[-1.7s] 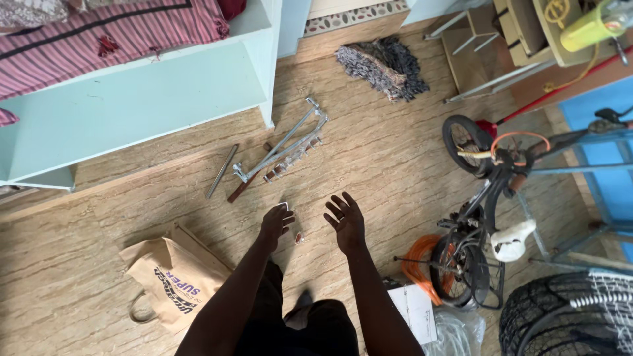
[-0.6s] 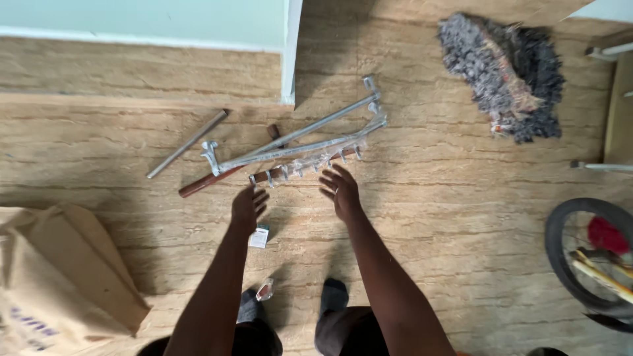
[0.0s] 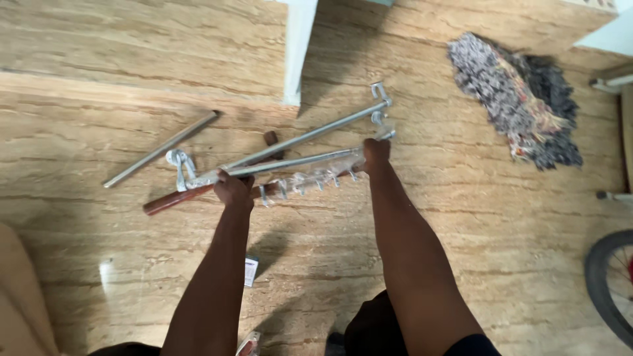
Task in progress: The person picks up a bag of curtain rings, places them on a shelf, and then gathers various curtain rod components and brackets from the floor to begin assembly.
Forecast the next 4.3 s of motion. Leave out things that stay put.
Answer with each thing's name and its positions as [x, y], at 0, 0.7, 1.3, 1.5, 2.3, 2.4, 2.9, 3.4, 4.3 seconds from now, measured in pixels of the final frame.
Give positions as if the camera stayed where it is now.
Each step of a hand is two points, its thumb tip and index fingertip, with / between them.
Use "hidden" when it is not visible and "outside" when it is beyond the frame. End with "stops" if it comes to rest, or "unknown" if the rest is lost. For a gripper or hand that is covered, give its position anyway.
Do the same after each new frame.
silver towel rod with end brackets, in loose plastic wrap: [292, 163] [232, 140] [242, 133] [240, 134] [241, 136] [243, 137] [248, 139] [239, 134] [88, 191]
left hand: [216, 169]/[230, 172] [99, 180]/[121, 171] [127, 159]/[146, 161] [135, 156]/[150, 162] [158, 153]/[150, 163] [158, 150]/[158, 153] [169, 152]/[162, 159] [159, 145]/[142, 147] outside
right hand: [362, 140]/[364, 140] [325, 122]/[316, 98] [334, 115]/[333, 113] [332, 112]/[331, 111] [334, 105]/[341, 99] [336, 107]/[344, 102] [340, 109]/[347, 108] [333, 105]/[337, 108] [299, 136]/[318, 109]

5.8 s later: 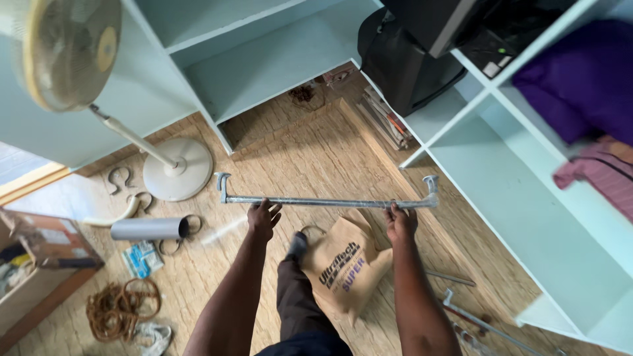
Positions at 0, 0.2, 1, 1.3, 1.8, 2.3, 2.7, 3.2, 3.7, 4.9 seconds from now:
silver towel rod with end brackets, in loose plastic wrap: [328, 203] [332, 180] [332, 138] [322, 124] [348, 74] [335, 74] [333, 71] [336, 69] hidden hidden
left hand: [265, 201]/[268, 201] [271, 178]/[273, 179] [290, 141]/[293, 144] [298, 134]/[292, 133] [268, 112]/[265, 113] [249, 124]/[246, 126] [232, 144]/[228, 146] [231, 131]/[227, 132] [278, 128]/[269, 117] [308, 106]/[299, 93]
right hand: [393, 203]/[404, 199] [388, 178]/[401, 174] [371, 134]/[381, 130] [356, 116]/[367, 112] [318, 80]/[323, 75] [304, 85]/[302, 87] [336, 77]/[348, 69] [336, 76]/[341, 64] [323, 85]/[327, 71] [327, 97]/[331, 88]

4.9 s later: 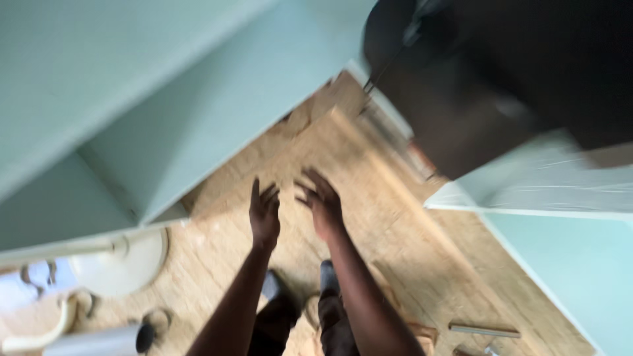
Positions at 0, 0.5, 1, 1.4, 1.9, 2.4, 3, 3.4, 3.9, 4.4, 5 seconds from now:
left hand: [275, 201]/[256, 178] [285, 266]/[278, 221] outside outside outside outside outside outside outside outside outside
right hand: [305, 192]/[310, 169] [354, 327]/[377, 283] outside outside outside outside outside outside outside outside outside

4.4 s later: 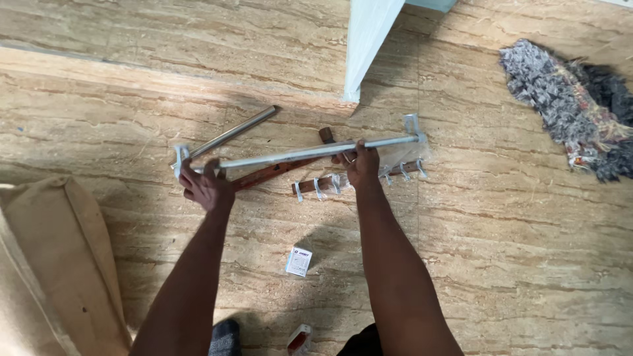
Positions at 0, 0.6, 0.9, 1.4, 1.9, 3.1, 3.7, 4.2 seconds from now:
silver towel rod with end brackets: [299, 154] [295, 145] [226, 149] hidden hidden hidden outside outside
left hand: [218, 174]/[217, 167] [212, 137]/[220, 141] [56, 146]/[78, 156] unknown
right hand: [361, 142]/[358, 142] [361, 140]/[364, 139] [351, 129]/[363, 107] unknown

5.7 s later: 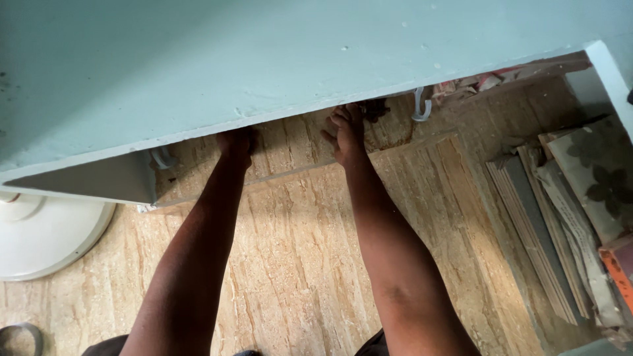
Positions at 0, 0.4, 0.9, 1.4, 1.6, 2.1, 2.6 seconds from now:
silver towel rod with end brackets: [421, 104] [160, 163] hidden hidden hidden [397, 95] hidden
rusty metal chain: [374, 109] [374, 109] [374, 109] [373, 111] [370, 107] [318, 124] [325, 137]
left hand: [237, 117]/[242, 121] [237, 124]/[243, 131] [261, 131]/[263, 131] [270, 125]/[268, 114] [271, 123]/[266, 112] [286, 139]/[264, 119] [249, 128]/[235, 118]
right hand: [334, 114]/[346, 100] [325, 106]/[325, 104] [326, 112]/[328, 113] [343, 111]/[368, 87] [341, 115]/[355, 106] [318, 141]/[316, 132] [308, 146]/[315, 126]

